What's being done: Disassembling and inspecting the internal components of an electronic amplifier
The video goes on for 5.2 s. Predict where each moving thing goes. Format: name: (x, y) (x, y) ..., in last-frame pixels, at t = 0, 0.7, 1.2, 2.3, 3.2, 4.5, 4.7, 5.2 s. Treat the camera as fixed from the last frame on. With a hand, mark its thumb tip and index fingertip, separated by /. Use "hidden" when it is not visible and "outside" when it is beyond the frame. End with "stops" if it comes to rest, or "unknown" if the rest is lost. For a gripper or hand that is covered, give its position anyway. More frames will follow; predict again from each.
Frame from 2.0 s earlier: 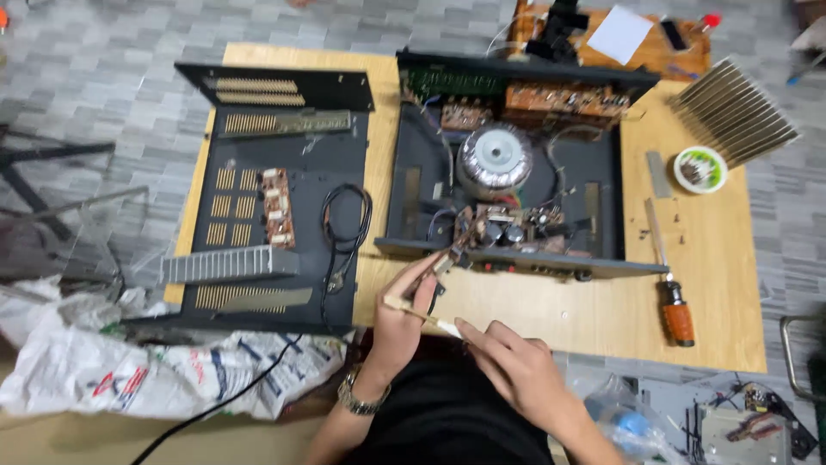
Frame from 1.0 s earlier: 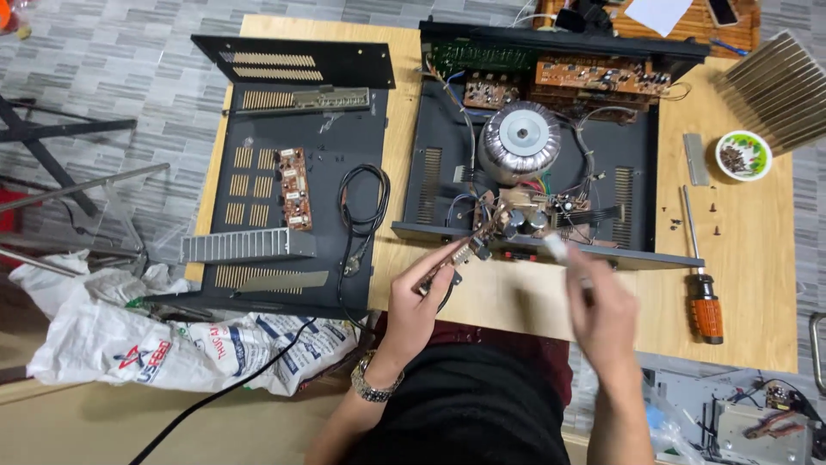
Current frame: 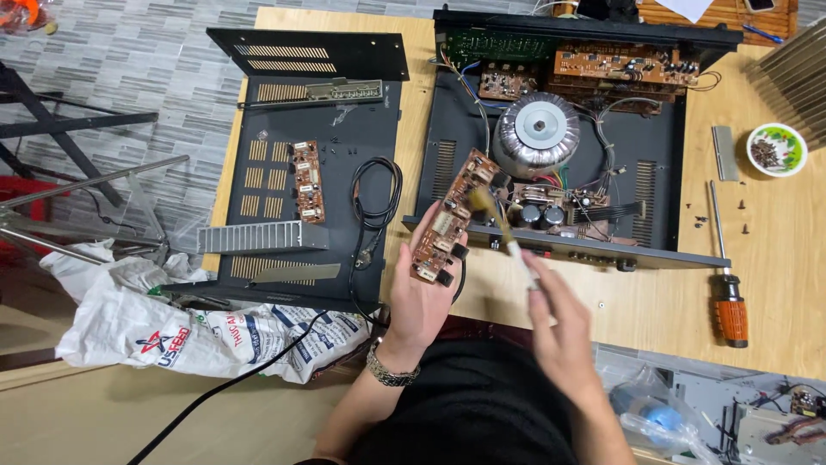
long brown circuit board: (453, 216) (421, 193) (415, 194) (418, 204) (417, 211) (415, 217) (414, 221) (408, 228)
white and yellow toothbrush: (512, 248) (457, 264) (446, 275) (491, 267) (467, 269) (532, 241) (525, 246) (500, 261)
left hand: (408, 240)/(438, 207) (404, 239)/(398, 189) (409, 254)/(386, 196) (405, 233)/(423, 195) (416, 236)/(410, 199) (428, 230)/(420, 203) (426, 232)/(418, 203) (424, 236)/(411, 212)
right hand: (528, 295)/(524, 258) (471, 327)/(469, 275) (458, 337)/(459, 283) (515, 322)/(506, 287) (482, 328)/(478, 285) (554, 298)/(542, 264) (545, 297)/(534, 266) (516, 303)/(502, 290)

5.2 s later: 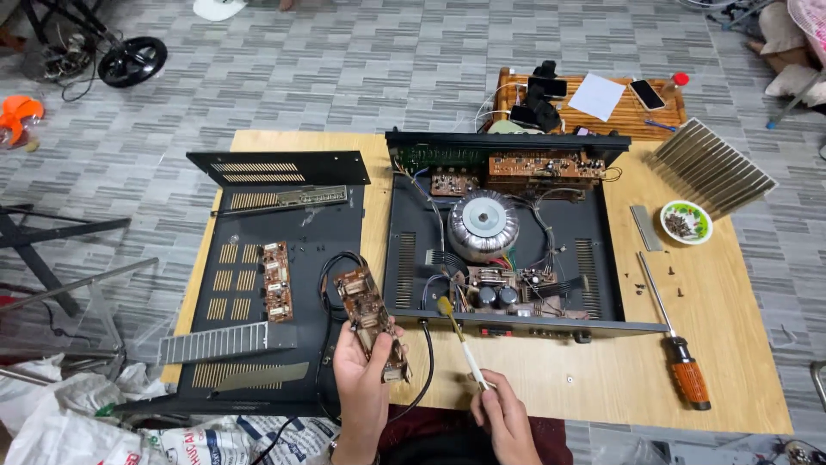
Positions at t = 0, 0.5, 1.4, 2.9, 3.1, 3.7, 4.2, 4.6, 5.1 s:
long brown circuit board: (370, 323) (375, 320) (349, 319) (408, 338) (416, 339) (433, 348) (429, 346) (411, 341) (428, 376)
white and yellow toothbrush: (465, 345) (458, 346) (411, 357) (497, 354) (478, 360) (483, 362) (486, 362) (496, 363) (541, 425)
left hand: (385, 329)/(373, 307) (388, 329)/(380, 310) (330, 335)/(349, 301) (376, 338)/(398, 310) (393, 330)/(420, 306) (410, 337)/(447, 320) (399, 336)/(429, 316) (390, 337)/(417, 317) (393, 383)/(430, 356)
right hand: (485, 387)/(470, 374) (485, 387)/(468, 378) (447, 394)/(431, 370) (539, 398)/(521, 376) (522, 402)/(509, 376) (530, 367)/(508, 360) (527, 374)/(510, 363) (543, 383)/(519, 366) (567, 436)/(557, 422)

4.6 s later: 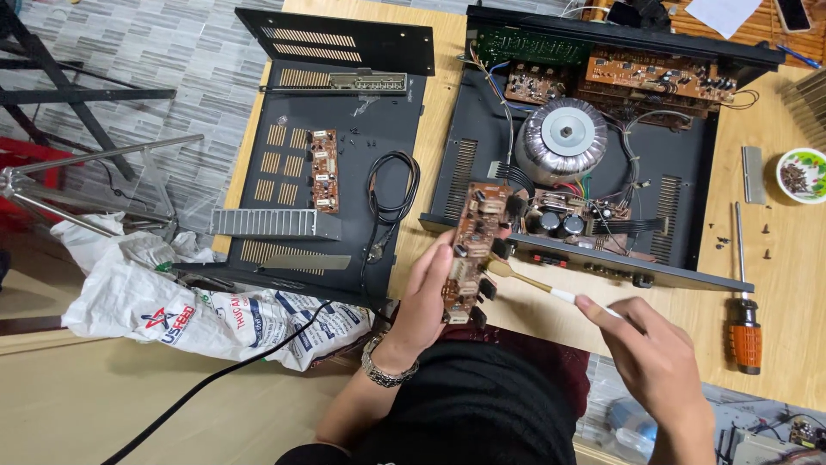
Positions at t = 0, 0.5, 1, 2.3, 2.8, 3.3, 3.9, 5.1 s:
long brown circuit board: (474, 253) (490, 292) (466, 263) (436, 245) (439, 241) (426, 228) (438, 239) (405, 224)
white and yellow toothbrush: (555, 292) (596, 360) (543, 345) (508, 320) (490, 304) (486, 304) (550, 316) (524, 315)
left hand: (454, 246)/(483, 230) (453, 291)/(493, 272) (439, 291)/(454, 243) (452, 271)/(404, 216) (458, 265)/(411, 216) (445, 250)/(396, 206) (416, 240)/(416, 189) (402, 237)/(378, 187)
right hand: (603, 321)/(583, 300) (622, 376)/(618, 361) (601, 384)/(580, 360) (535, 377)/(532, 361) (494, 366)/(499, 344) (499, 362)/(500, 346) (577, 382)/(575, 349) (560, 373)/(550, 346)

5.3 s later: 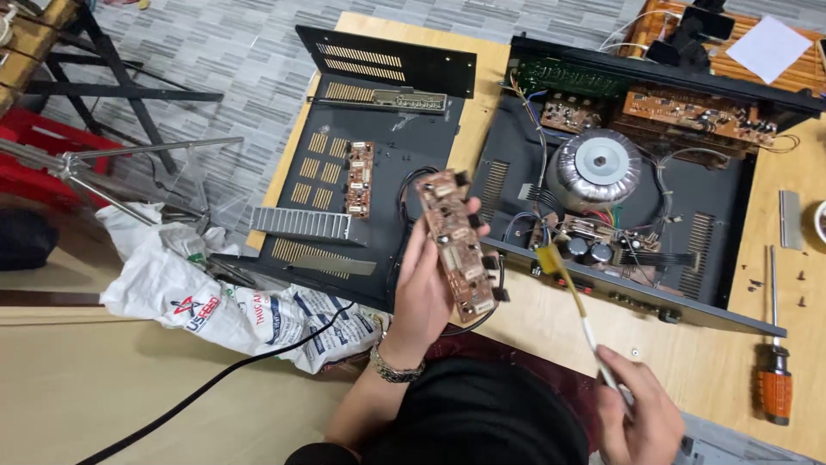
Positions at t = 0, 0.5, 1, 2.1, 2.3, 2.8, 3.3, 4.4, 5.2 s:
long brown circuit board: (457, 245) (488, 263) (494, 270) (493, 260) (506, 271) (500, 235) (556, 230) (586, 232) (583, 233)
white and yellow toothbrush: (583, 318) (504, 291) (535, 288) (625, 303) (597, 281) (651, 291) (700, 306) (704, 290) (710, 193)
left hand: (435, 239)/(442, 194) (463, 256)/(474, 216) (473, 261)/(489, 225) (492, 262)/(491, 227) (507, 277)/(503, 237) (492, 258)/(491, 224) (555, 232)/(553, 196) (578, 261)/(569, 224) (552, 283)/(573, 276)
right hand: (602, 383)/(602, 350) (536, 332)/(524, 306) (577, 326)/(561, 303) (649, 359)/(644, 334) (622, 336)/(618, 312) (667, 353)/(666, 324) (714, 368)/(711, 339) (719, 354)/(705, 334) (726, 225)/(717, 224)

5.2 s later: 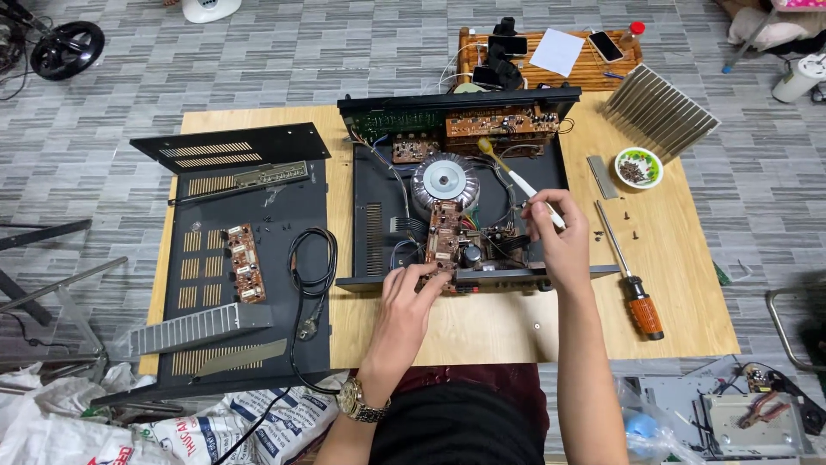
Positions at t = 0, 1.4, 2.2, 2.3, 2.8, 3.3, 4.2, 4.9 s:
long brown circuit board: (443, 243) (442, 228) (449, 224) (449, 223) (446, 210) (454, 206) (461, 218) (463, 229)
white and yellow toothbrush: (519, 180) (495, 189) (524, 187) (515, 185) (510, 217) (507, 213) (507, 215) (529, 210)
left hand: (435, 294)/(449, 282) (440, 275)/(450, 261) (445, 278)/(454, 267) (444, 278)/(453, 268) (446, 275)/(456, 261) (442, 271)/(462, 260) (450, 282)/(466, 275) (451, 291)/(469, 286)
right hand: (538, 200)/(534, 202) (518, 208)/(502, 193) (553, 192)/(529, 186) (546, 192)/(522, 188) (542, 200)/(514, 208) (558, 198)/(529, 203) (564, 200)/(531, 201) (588, 196)/(554, 199)

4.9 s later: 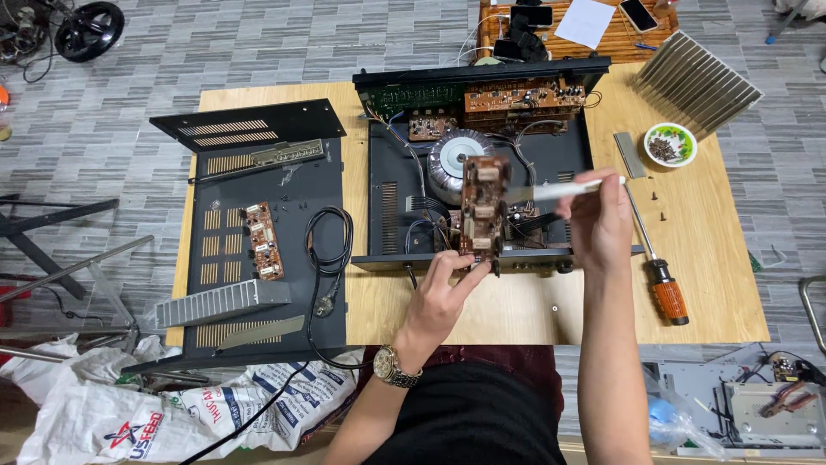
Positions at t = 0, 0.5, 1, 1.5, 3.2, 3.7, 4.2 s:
long brown circuit board: (483, 211) (469, 233) (468, 244) (467, 244) (465, 254) stops
white and yellow toothbrush: (552, 191) (554, 167) (526, 212) (520, 226) (512, 228) stops
left hand: (469, 273)/(487, 268) (473, 294)/(478, 286) (475, 306)/(475, 288) (477, 304)/(475, 285) unknown
right hand: (617, 176)/(580, 179) (609, 172)/(579, 170) (554, 197)/(540, 202) (538, 205)/(527, 217) (529, 204)/(516, 214) stops

